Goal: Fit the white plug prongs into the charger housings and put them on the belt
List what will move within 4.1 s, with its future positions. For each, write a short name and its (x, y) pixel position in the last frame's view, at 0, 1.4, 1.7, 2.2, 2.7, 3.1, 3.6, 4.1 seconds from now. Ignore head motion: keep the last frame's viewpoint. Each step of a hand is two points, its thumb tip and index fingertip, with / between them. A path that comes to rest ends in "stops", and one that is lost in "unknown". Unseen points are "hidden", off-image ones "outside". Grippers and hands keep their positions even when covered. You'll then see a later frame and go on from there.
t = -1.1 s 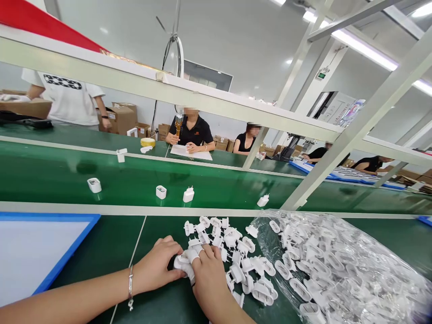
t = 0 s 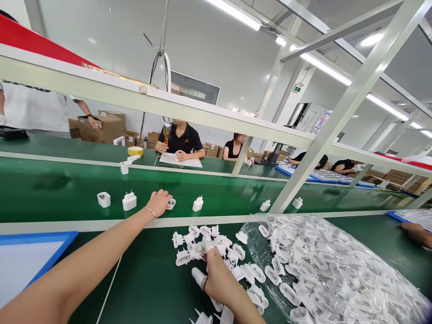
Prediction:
white charger housing: (170, 204) (168, 279) (169, 284) (170, 273) (119, 202) (135, 202) stops
white charger housing: (103, 199) (103, 199) (103, 199) (103, 199) (103, 199) (179, 201) (168, 285) (166, 283)
white two-prong plug cap: (208, 249) (174, 269) (173, 276) (172, 267) (120, 196) (136, 196) stops
white two-prong plug cap: hidden hidden hidden hidden hidden (209, 247) (188, 261) (171, 274)
left hand: (170, 207)/(174, 205) (170, 296)/(168, 282) (171, 294)/(165, 288) (161, 264)/(161, 259) (130, 194)/(116, 195) (179, 206)/(181, 199) (165, 290)/(171, 277) (171, 297)/(164, 291)
right hand: (197, 272)/(200, 261) (184, 288)/(180, 283) (190, 293)/(181, 286) (203, 273)/(200, 265) (221, 271)/(216, 265) (209, 266)/(209, 261) (192, 265)/(189, 259) (182, 289)/(176, 279)

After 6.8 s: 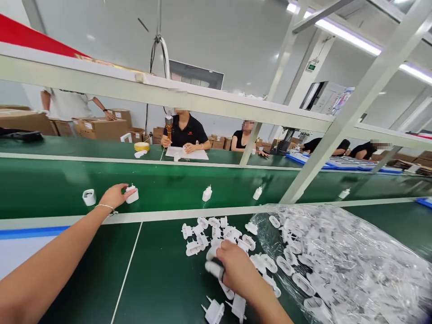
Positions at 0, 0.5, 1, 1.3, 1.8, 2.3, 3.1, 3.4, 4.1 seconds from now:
white charger housing: (132, 195) (144, 197) stops
white charger housing: (89, 197) (106, 201) (182, 273) (181, 273) (179, 272) (178, 273) (178, 272) (179, 273) (176, 275)
white two-prong plug cap: (132, 190) (143, 191) stops
white two-prong plug cap: hidden (190, 293) (182, 272) (175, 260) (157, 275) (173, 268) (164, 274) stops
left hand: (133, 189)/(127, 190) (112, 206)/(112, 201) (178, 285)/(184, 276) (182, 284)/(185, 272) (183, 285)/(178, 275) (184, 284)/(176, 276) (187, 285)/(183, 271) (187, 286)/(182, 272) (193, 292)/(184, 270)
right hand: (219, 271)/(214, 268) (196, 297)/(201, 293) (191, 263)/(195, 257) (192, 264)/(194, 253) (183, 263)/(182, 260) (199, 276)/(190, 271) (204, 279)/(200, 279) (201, 280)/(197, 277) (206, 286)/(198, 274)

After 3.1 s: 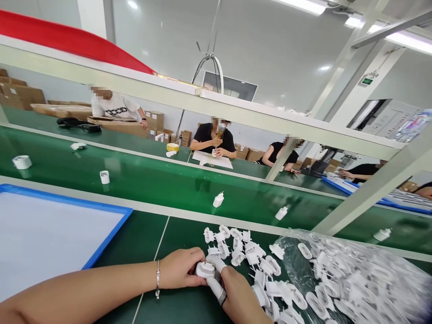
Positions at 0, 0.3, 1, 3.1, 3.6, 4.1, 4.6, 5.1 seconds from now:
white charger housing: (205, 272) (206, 272) (205, 273) (250, 207) stops
white charger housing: (105, 177) (105, 177) (105, 177) (168, 191) (228, 271) (225, 277) (218, 273) (215, 273)
white two-prong plug cap: (206, 267) (207, 268) (206, 270) (252, 202) stops
white two-prong plug cap: hidden hidden hidden (240, 252) (232, 266) (226, 262) (214, 266) (214, 266)
left hand: (204, 288)/(202, 273) (204, 289)/(201, 273) (210, 297)/(203, 272) (172, 190)/(170, 188) (197, 266)/(203, 263) (202, 285)/(202, 271) (204, 286)/(199, 270) (205, 285)/(202, 276)
right hand: (220, 288)/(216, 287) (217, 288)/(213, 284) (221, 296)/(214, 281) (235, 272)/(232, 269) (212, 274)/(225, 275) (209, 263)/(210, 254) (212, 276)/(207, 270) (213, 286)/(206, 279)

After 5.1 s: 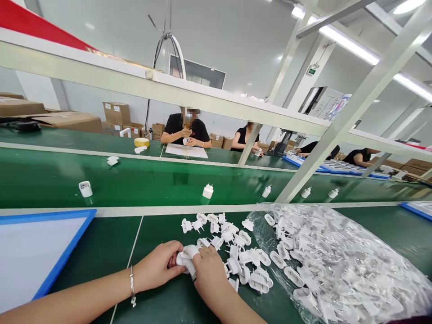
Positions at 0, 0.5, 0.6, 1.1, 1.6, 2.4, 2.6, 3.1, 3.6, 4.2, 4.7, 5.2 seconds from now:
white charger housing: (184, 261) (142, 193) (136, 192) (267, 194) stops
white charger housing: (85, 189) (85, 189) (85, 189) (121, 190) (188, 261) (184, 259) (186, 264) (180, 255) (155, 220) (137, 195) (154, 196) (154, 196)
white two-prong plug cap: (188, 254) (142, 188) (136, 186) (269, 189) stops
white two-prong plug cap: hidden hidden hidden (213, 232) (196, 247) (188, 252) (189, 255) (181, 248) (156, 215) (137, 189) (155, 190) (155, 190)
left hand: (185, 272)/(182, 265) (148, 197)/(144, 195) (144, 192)/(138, 192) (120, 193)/(121, 191) (184, 272)/(185, 262) (187, 270)/(180, 264) (188, 269)/(179, 265) (176, 244)/(176, 240) unknown
right hand: (194, 270)/(188, 267) (231, 253)/(221, 250) (223, 251)/(218, 249) (202, 244)/(208, 236) (193, 249)/(195, 245) (200, 271)/(194, 266) (199, 267)/(194, 265) (193, 259)/(190, 245) (202, 253)/(203, 252) (199, 267)/(195, 257) stops

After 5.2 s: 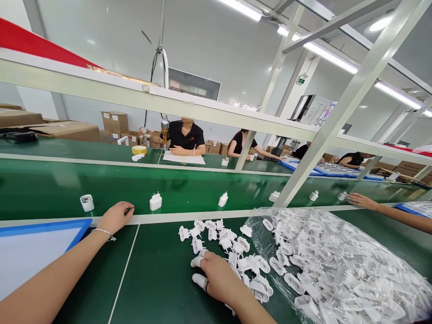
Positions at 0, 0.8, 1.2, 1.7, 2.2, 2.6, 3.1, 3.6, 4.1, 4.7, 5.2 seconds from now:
white charger housing: (87, 202) (110, 202) (121, 202) (126, 204) (147, 204) (181, 271) (182, 266) stops
white two-prong plug cap: hidden hidden (197, 255) (196, 260) (200, 253) (204, 249) (188, 258) (185, 260) (186, 260) (180, 263) (183, 261)
right hand: (197, 279)/(194, 268) (201, 262)/(196, 253) (204, 263)/(202, 262) (199, 269)/(198, 260) (197, 270)/(195, 255) (193, 256)/(198, 245) (188, 257)/(187, 253) (183, 258)/(183, 258) (191, 268)/(188, 261) (217, 257)/(214, 250) (189, 277)/(185, 274)

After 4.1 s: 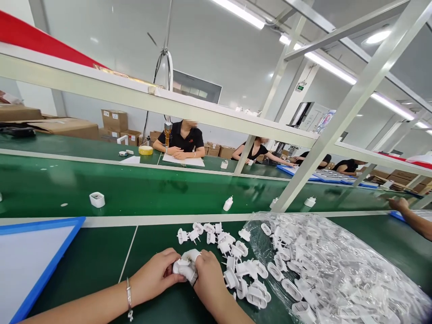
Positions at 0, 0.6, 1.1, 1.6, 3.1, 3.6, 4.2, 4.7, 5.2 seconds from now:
white charger housing: (181, 268) (178, 272) (179, 270) (161, 203) (179, 279) (178, 265) (187, 259) (183, 271) (182, 286)
white charger housing: (97, 200) (97, 200) (97, 200) (97, 200) (97, 200) (97, 200) (97, 200) (97, 200) (201, 197)
white two-prong plug cap: (185, 262) (179, 265) (182, 263) (163, 199) (191, 267) (186, 252) (184, 247) (187, 264) (183, 279)
left hand: (185, 278)/(180, 276) (172, 283)/(179, 271) (179, 284)/(171, 281) (162, 208)/(161, 207) (174, 269)/(189, 264) (174, 242)/(182, 246) (188, 258)/(187, 245) (178, 279)/(172, 270) unknown
right hand: (189, 270)/(186, 263) (216, 259)/(212, 252) (188, 279)/(184, 277) (233, 266)/(223, 262) (189, 264)/(190, 270) (172, 295)/(186, 259) (199, 270)/(192, 248) (202, 252)/(196, 242) (196, 205)/(198, 200)

